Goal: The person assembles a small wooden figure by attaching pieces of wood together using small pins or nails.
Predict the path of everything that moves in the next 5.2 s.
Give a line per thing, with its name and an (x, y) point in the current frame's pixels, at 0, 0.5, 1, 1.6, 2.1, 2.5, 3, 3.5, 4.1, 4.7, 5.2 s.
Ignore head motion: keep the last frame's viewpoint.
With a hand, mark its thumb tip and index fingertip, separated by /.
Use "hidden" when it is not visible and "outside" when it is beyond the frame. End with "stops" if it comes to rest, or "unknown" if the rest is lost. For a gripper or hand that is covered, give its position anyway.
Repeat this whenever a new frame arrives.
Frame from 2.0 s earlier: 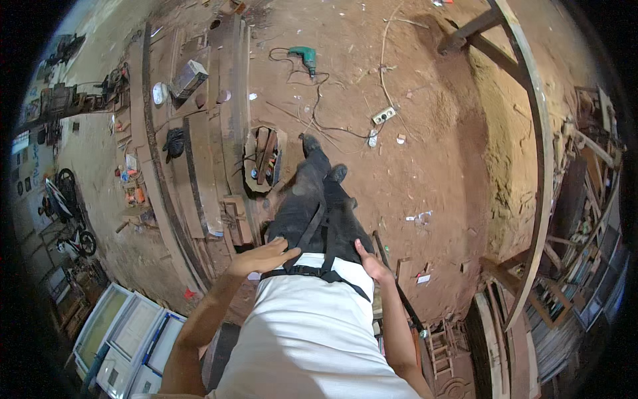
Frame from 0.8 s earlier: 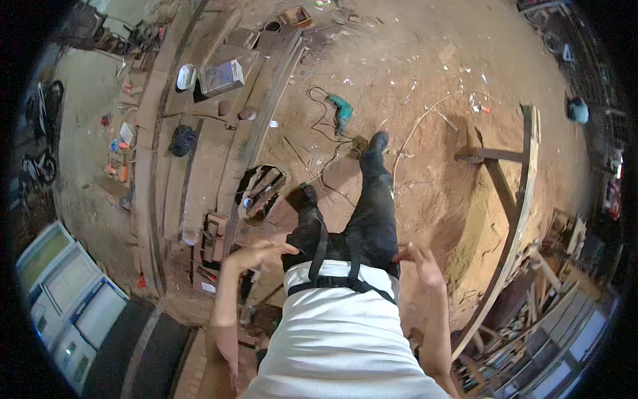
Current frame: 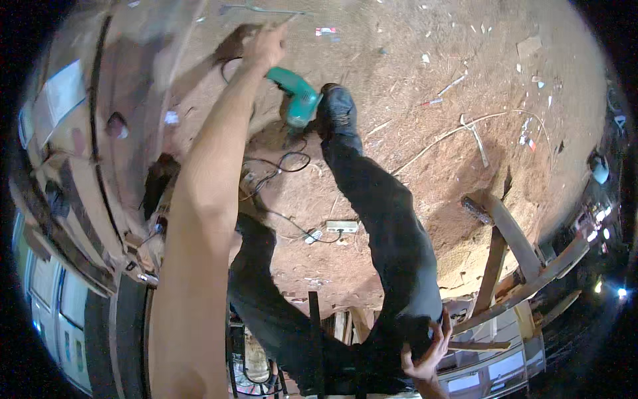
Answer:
pale green plastic ribbon: (261, 10) (261, 10) (264, 17) (266, 71) (251, 86) (232, 125) (192, 228) (194, 308) (201, 367) (230, 381) (190, 361)
small red and silver pen-like tool: (431, 103) (431, 103) (431, 103) (432, 107) (410, 102) (383, 97) (189, 191) (131, 389) outside hidden hidden
left hand: (281, 39)/(284, 23) (292, 43)/(297, 31) (288, 30)/(292, 22) (259, 71)/(259, 63) (249, 98)/(249, 91) (231, 136)/(231, 130) (194, 237)/(195, 230) (208, 320)/(208, 311) (206, 378)/(203, 373) (225, 384)/(224, 378) (190, 368)/(189, 363)
right hand: (407, 343)/(433, 318) (431, 325)/(444, 312) (464, 261)/(463, 256) (439, 112)/(439, 103) (423, 115)/(428, 110) (389, 95)/(388, 88) (216, 157)/(221, 144) (146, 373)/(136, 359) outside/(201, 395) (176, 346)/(175, 341) (186, 297)/(187, 293)

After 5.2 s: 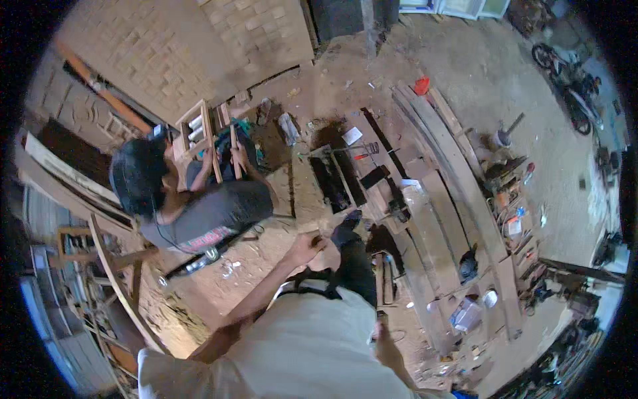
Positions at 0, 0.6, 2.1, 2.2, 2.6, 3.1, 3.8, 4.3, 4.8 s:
pale green plastic ribbon: (325, 239) (316, 103) (377, 2) outside outside (477, 12) (535, 60) (555, 88) (587, 134)
left hand: (324, 242)/(325, 238) (278, 98)/(290, 101) (381, 1)/(382, 6) outside outside (470, 4)/(470, 6) (528, 48)/(526, 49) (563, 86)/(561, 83) (587, 135)/(585, 133)
right hand: (372, 302)/(372, 301) (405, 184)/(403, 184) (397, 78)/(394, 77) (408, 72)/(407, 74) outside/(449, 1) (477, 10)/(473, 10) (542, 67)/(540, 66) (549, 101)/(548, 99) (570, 139)/(571, 139)

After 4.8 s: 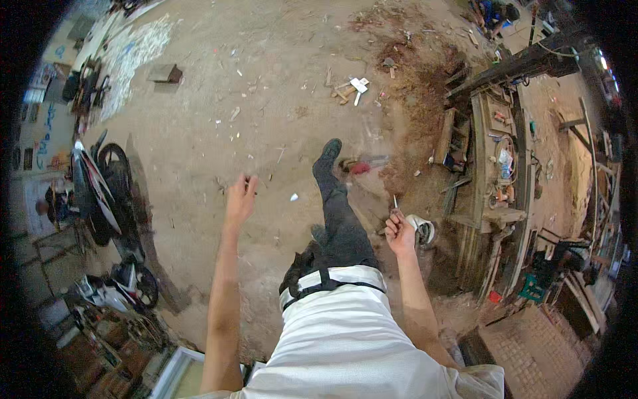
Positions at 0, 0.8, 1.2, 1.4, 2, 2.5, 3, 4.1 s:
pale green plastic ribbon: (247, 182) (249, 111) (290, 92) (307, 85) (345, 72) (308, 120) (319, 115) (331, 90)
small red and silver pen-like tool: (396, 204) hidden hidden hidden (352, 113) (355, 126) (359, 141) (359, 141)
left hand: (254, 180)/(251, 185) (274, 127)/(277, 126) (250, 100)/(251, 108) (289, 76)/(291, 84) (339, 74)/(338, 79) (304, 115)/(303, 116) (315, 112)/(316, 112) (330, 93)/(334, 89)
right hand: (398, 211)/(398, 211) (326, 132)/(329, 145) (274, 128)/(277, 142) (322, 118)/(320, 128) (347, 113)/(350, 112) (342, 103)/(345, 100) (342, 102)/(349, 99) (337, 101)/(344, 99)

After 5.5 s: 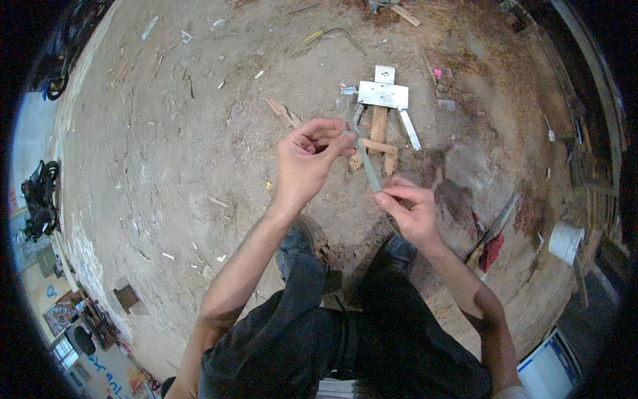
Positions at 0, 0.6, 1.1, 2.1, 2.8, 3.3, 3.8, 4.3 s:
pale green plastic ribbon: (365, 162) (371, 174) (388, 165) (384, 156) (380, 160) (386, 170) (385, 177) (410, 196)
left hand: (351, 139)/(346, 123) (371, 155)/(369, 144) (379, 173)/(382, 155) (373, 166)/(378, 160) (373, 161)/(373, 152) (375, 166)/(376, 148) (366, 163)/(366, 144) (329, 192)/(332, 183)
right hand: (377, 199)/(374, 195) (385, 155)/(386, 147) (394, 149)/(391, 146) (390, 165)/(385, 158) (389, 164)/(383, 157) (402, 157)/(394, 156) (416, 150)/(408, 149) (446, 148)/(438, 148)

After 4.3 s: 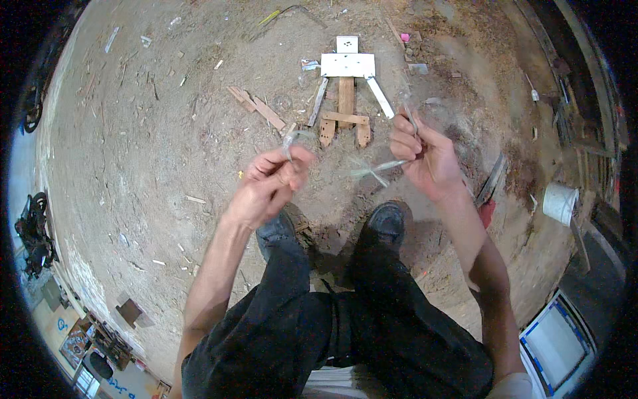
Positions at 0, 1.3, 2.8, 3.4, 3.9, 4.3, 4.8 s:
pale green plastic ribbon: (385, 167) (387, 119) (419, 148) (419, 148) (419, 148) (419, 148) hidden
short wooden crossbar with holes: (345, 118) (345, 118) (345, 118) (345, 118) (345, 118) (350, 111) (361, 109)
thin pale plastic strand: (290, 138) hidden (326, 177) (343, 187) (380, 182) (382, 154) (383, 118)
left hand: (290, 172)/(293, 162) (382, 245)/(375, 248) (314, 154)/(335, 155) (322, 165)/(336, 165) (338, 163)/(344, 158) (342, 122)/(346, 110) (358, 123)/(360, 110)
right hand: (417, 110)/(408, 111) (384, 138)/(384, 138) (404, 178)/(402, 162) (362, 183)/(353, 189) (383, 167)/(384, 166) (402, 165)/(403, 163) (380, 121)/(380, 124)

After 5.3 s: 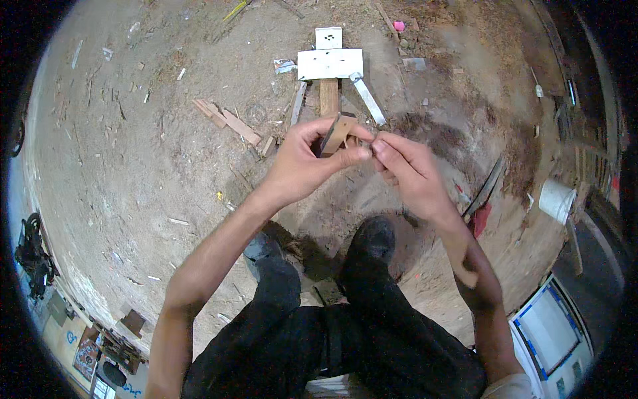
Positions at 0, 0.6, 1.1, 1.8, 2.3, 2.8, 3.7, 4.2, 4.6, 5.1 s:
short wooden crossbar with holes: (337, 135) (325, 178) (332, 175) (353, 199) (355, 197) (369, 178) (336, 206) (340, 193) (349, 162) (348, 176)
thin pale plastic strand: (370, 146) (367, 178) (375, 180) (373, 197) (378, 184) (396, 227) (349, 191) (346, 180) (353, 138) (369, 209)
left hand: (366, 155)/(364, 135) (358, 181)/(356, 177) (351, 171)/(363, 178) (350, 181)/(368, 195) (355, 184)/(368, 186) (366, 194)/(374, 162) (340, 189)/(341, 191) (338, 166)/(334, 165) (345, 138)/(345, 133) (348, 148)/(347, 126)
right hand: (377, 144)/(365, 151) (375, 186)/(373, 179) (385, 190)/(391, 180) (384, 196)/(392, 188) (383, 193)/(393, 185) (389, 180)/(390, 165) (353, 200)/(352, 191) (351, 182)/(349, 178) (357, 148)/(358, 147) (360, 144)/(362, 143)

